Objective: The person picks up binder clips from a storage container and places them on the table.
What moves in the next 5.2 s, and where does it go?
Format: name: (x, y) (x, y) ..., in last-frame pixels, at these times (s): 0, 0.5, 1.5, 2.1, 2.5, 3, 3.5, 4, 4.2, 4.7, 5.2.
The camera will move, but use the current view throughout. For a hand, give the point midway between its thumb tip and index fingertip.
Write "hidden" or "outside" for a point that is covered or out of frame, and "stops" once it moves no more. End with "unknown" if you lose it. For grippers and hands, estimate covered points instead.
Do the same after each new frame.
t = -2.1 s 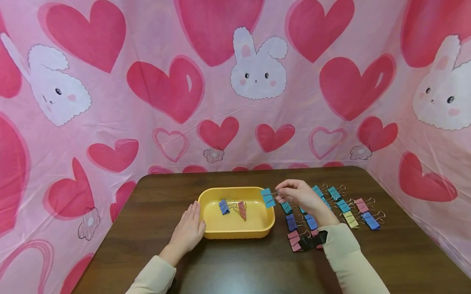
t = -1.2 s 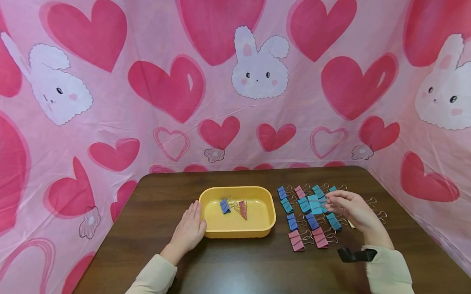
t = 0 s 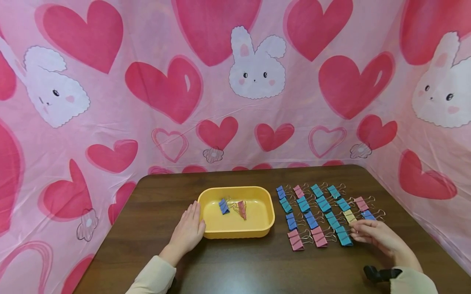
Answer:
right hand: (358, 229) (357, 229) (352, 195) (306, 172) (278, 175) (253, 188) (244, 197) (238, 203) (237, 205) (238, 209) (246, 201)

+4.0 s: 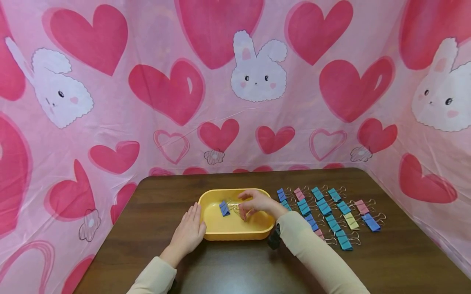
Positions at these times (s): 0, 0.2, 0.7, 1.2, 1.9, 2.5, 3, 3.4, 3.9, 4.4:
pink binder clip: (242, 212) (242, 212) (243, 212) (248, 207) (266, 200) (289, 197) (311, 199) (332, 207) (361, 218) (366, 234)
right hand: (239, 205) (238, 206) (238, 210) (246, 203) (263, 193) (291, 190) (317, 193) (339, 200) (369, 214) (376, 230)

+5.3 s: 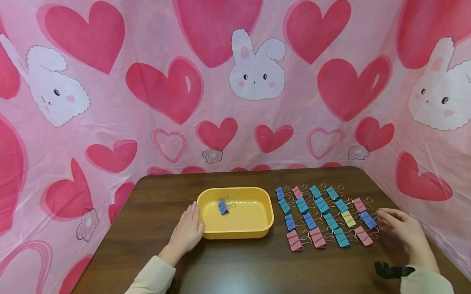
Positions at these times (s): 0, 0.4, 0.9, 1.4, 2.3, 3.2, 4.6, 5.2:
blue binder clip: (223, 207) (223, 207) (223, 207) (223, 207) (223, 207) (223, 210) (242, 198) (266, 192)
right hand: (382, 215) (362, 186) (320, 161) (278, 164) (235, 187) (223, 205) (247, 189) (274, 181)

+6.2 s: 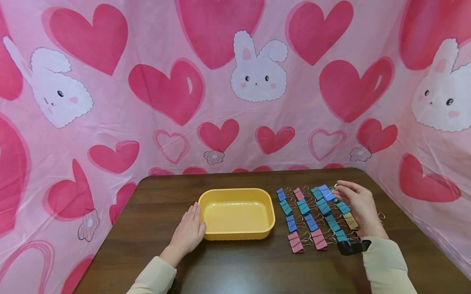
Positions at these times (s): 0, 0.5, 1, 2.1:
blue binder clip: (327, 194) (361, 203) (388, 223) (387, 237)
right hand: (342, 185) (378, 194) (409, 215) (409, 226)

